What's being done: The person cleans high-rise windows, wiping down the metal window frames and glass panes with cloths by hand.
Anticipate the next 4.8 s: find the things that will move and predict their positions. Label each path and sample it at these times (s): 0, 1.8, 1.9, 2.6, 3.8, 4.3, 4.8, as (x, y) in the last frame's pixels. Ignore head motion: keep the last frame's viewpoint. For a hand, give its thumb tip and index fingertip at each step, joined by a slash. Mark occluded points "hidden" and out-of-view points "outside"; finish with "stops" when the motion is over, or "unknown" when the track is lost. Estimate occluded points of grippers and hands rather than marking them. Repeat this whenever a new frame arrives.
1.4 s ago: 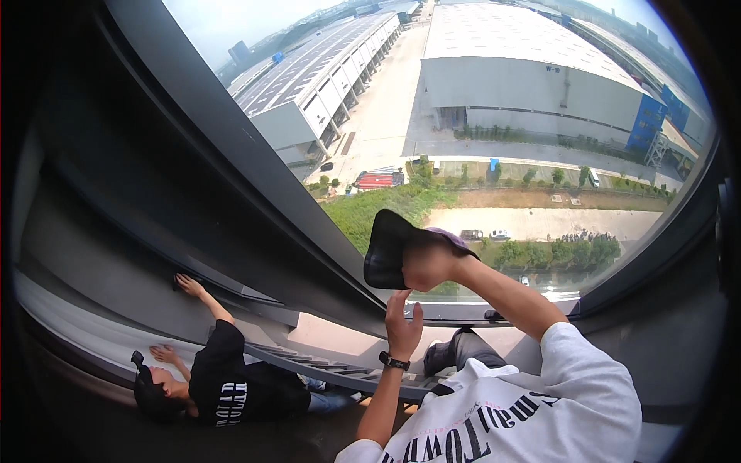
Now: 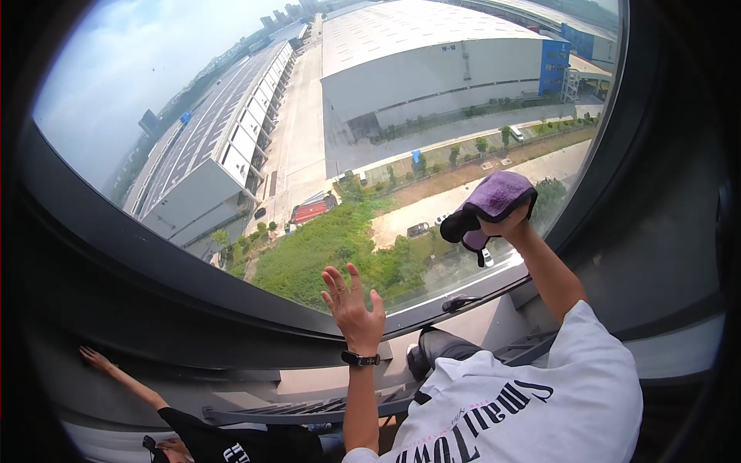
purple and black cleaning cloth: (492, 206) (396, 255) (398, 253) (298, 255) (297, 264) (342, 234) (456, 104)
left hand: (372, 294)/(351, 263) (405, 294)/(393, 268) (409, 292)/(395, 266) (329, 233)/(321, 237) (307, 263)/(284, 254) (389, 246)/(350, 220) (474, 186)/(447, 131)
right hand: (473, 211)/(479, 210) (378, 257)/(370, 256) (381, 256)/(373, 255) (502, 253)/(492, 255) (329, 285)/(318, 274) (365, 272)/(355, 248) (431, 145)/(438, 105)

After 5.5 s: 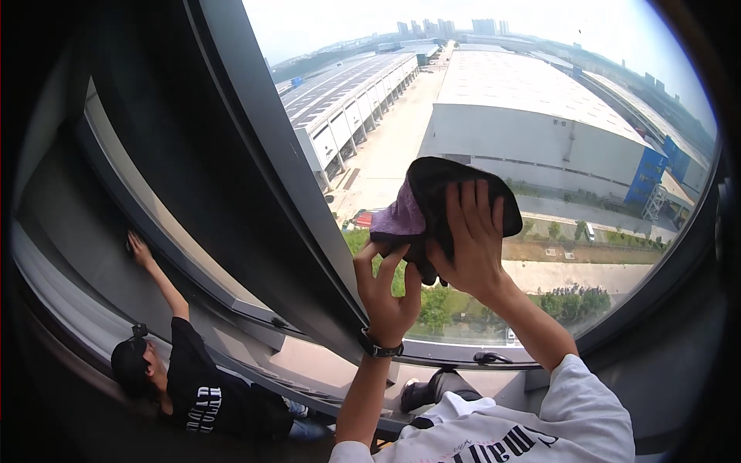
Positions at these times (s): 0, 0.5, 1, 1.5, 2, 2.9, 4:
purple and black cleaning cloth: (438, 208) (628, 249) (531, 217) (525, 219) (605, 212) (591, 237) (616, 286)
left hand: (412, 266)/(404, 236) (414, 245)/(376, 213) (416, 248)/(367, 217) (416, 248)/(370, 217) (407, 258)/(373, 228) (402, 251)/(363, 226) (467, 245)/(435, 210)
right hand: (440, 238)/(453, 193) (619, 228)/(644, 217) (535, 228)/(544, 208) (537, 186)/(545, 184) (619, 174)/(631, 181) (618, 220)/(625, 221) (634, 264)/(637, 263)

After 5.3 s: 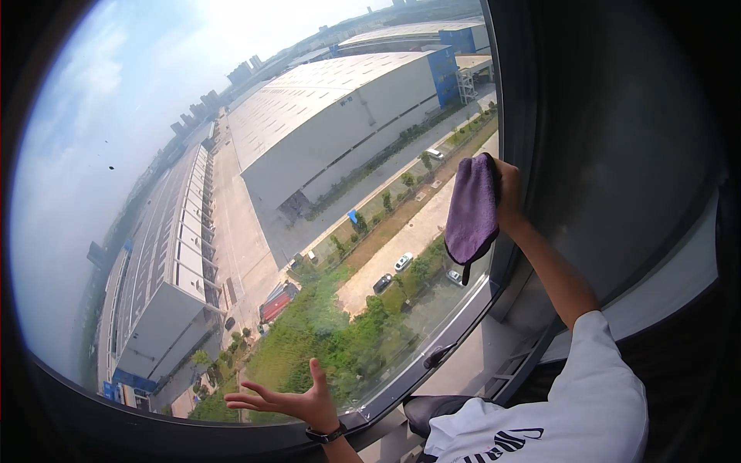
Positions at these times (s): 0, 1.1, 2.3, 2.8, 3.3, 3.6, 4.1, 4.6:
purple and black cleaning cloth: (472, 211) (395, 309) (356, 343) (377, 311) (397, 301) (378, 309) (278, 416) (303, 387)
left hand: (305, 361)/(243, 379) (413, 402)/(392, 382) (395, 337)/(384, 314) (358, 351)/(346, 330) (403, 348)/(384, 327) (337, 378)/(316, 362) (319, 428)/(297, 431) (319, 416)/(298, 410)
right hand: (478, 173)/(485, 172) (388, 287)/(393, 282) (358, 408)/(341, 400) (391, 341)/(399, 306) (392, 311)/(392, 297) (348, 340)/(351, 314) (291, 422)/(284, 425) (312, 394)/(306, 402)

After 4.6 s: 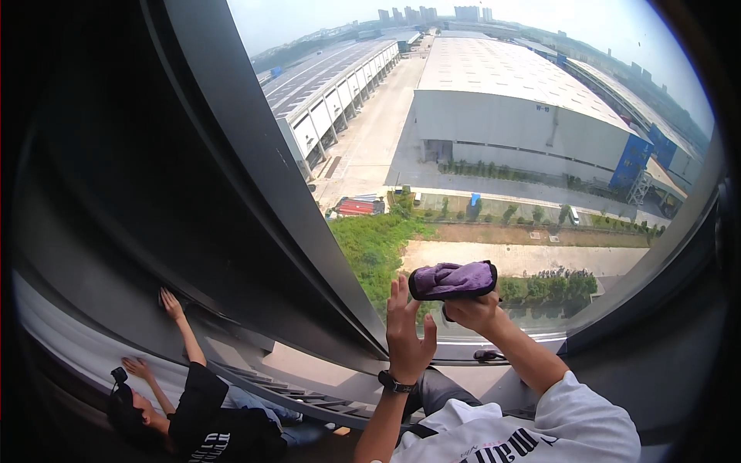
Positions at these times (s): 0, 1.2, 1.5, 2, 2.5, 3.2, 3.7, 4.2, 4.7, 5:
purple and black cleaning cloth: (453, 281) (399, 269) (404, 261) (427, 261) (395, 241) (486, 319) (574, 286) (535, 247) (425, 305) (455, 306)
left hand: (424, 317)/(416, 296) (437, 285)/(410, 260) (438, 273)/(411, 248) (445, 271)/(417, 244) (431, 256)/(406, 227) (493, 340)/(487, 327) (489, 324)/(499, 304) (439, 292)/(423, 258) (401, 316)/(390, 315) (448, 335)/(432, 345)
right hand: (450, 293)/(443, 295) (454, 336)/(441, 325) (472, 352)/(464, 347) (476, 367)/(468, 362) (477, 374)/(469, 371) (491, 340)/(495, 314) (530, 285)/(546, 274) (481, 268)/(484, 258) (405, 313)/(399, 289) (446, 321)/(438, 317)

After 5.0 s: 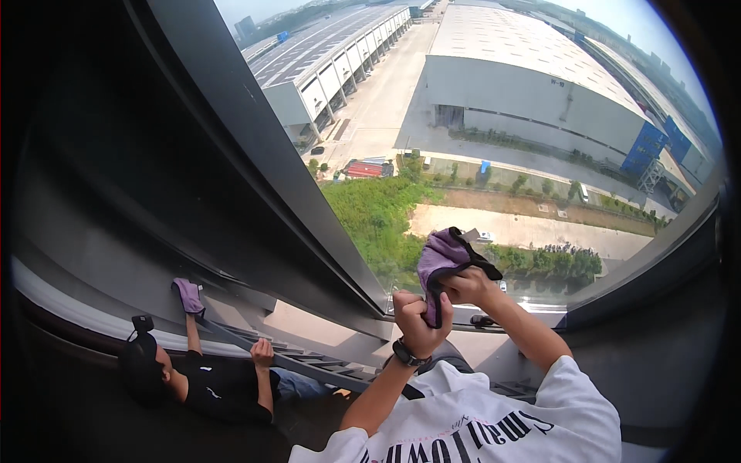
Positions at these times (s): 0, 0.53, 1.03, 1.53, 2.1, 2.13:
purple and black cleaning cloth: (449, 264) (428, 257) (358, 181) (349, 163) (362, 147) (354, 118)
left hand: (439, 294)/(421, 302) (465, 299)/(444, 268) (414, 185)/(400, 178) (422, 184)/(388, 157) (437, 191)/(410, 165) (435, 170)/(404, 143)
right hand: (440, 280)/(432, 274) (443, 281)/(433, 272) (504, 308)/(498, 304) (486, 321)/(477, 318) (474, 330)/(464, 326) (473, 330)/(464, 325)

